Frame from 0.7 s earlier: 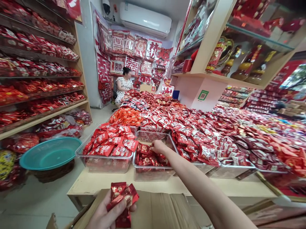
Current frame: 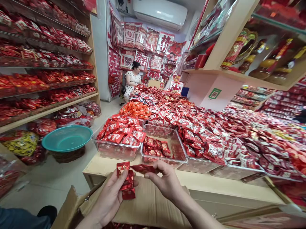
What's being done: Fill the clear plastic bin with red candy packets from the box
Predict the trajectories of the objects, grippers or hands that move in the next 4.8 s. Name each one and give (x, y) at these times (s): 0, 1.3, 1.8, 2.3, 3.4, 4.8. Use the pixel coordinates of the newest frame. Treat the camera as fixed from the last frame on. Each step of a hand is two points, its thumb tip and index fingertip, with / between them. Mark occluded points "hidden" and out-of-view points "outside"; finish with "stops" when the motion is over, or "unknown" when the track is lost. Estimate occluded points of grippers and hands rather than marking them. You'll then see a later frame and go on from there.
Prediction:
red candy packet: (144, 169) (138, 178) (140, 178) (141, 177) (167, 133) (167, 149)
left hand: (131, 171)/(132, 167) (132, 177)/(129, 170) (134, 177)/(131, 167) (137, 176)/(132, 167) (133, 176)/(130, 171) (133, 176)/(130, 171)
right hand: (145, 174)/(147, 175) (144, 181)/(148, 175) (147, 179)/(149, 174) (146, 178)/(148, 175) (170, 136)/(169, 130) (161, 140)/(162, 138)

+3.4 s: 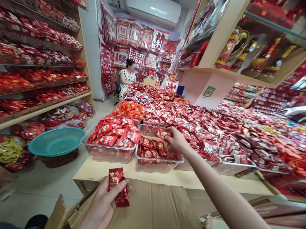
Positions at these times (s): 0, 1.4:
red candy packet: (163, 134) (163, 149)
right hand: (166, 137)/(164, 131) (156, 141)/(157, 138)

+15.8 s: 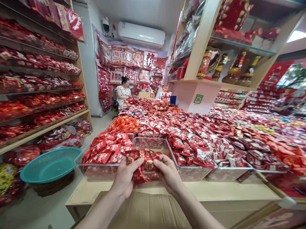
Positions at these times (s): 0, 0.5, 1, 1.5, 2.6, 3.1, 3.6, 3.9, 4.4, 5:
bunch of red candy packets: (135, 163) (134, 148) (134, 148) (131, 147) stops
red candy packet: (150, 166) (155, 148) (149, 154) hidden hidden hidden hidden hidden hidden hidden
left hand: (144, 157)/(141, 153) (142, 146)/(138, 144) (142, 147)/(138, 147) (140, 146)/(137, 145) stops
right hand: (155, 160)/(157, 162) (155, 149)/(154, 149) (153, 155)/(152, 155) (140, 162)/(138, 161) (157, 150)/(156, 149) (151, 152)/(151, 153) unknown

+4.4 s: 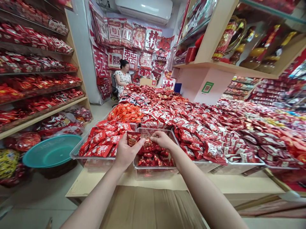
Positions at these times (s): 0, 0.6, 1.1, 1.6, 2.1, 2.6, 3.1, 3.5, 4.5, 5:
right hand: (151, 138)/(153, 139) (149, 150)/(150, 144) (143, 157)/(140, 157) (143, 153)/(141, 155) (153, 133)/(151, 131) (159, 135)/(157, 134) (165, 141)/(163, 141) (163, 138)/(161, 137) (160, 140)/(159, 138) unknown

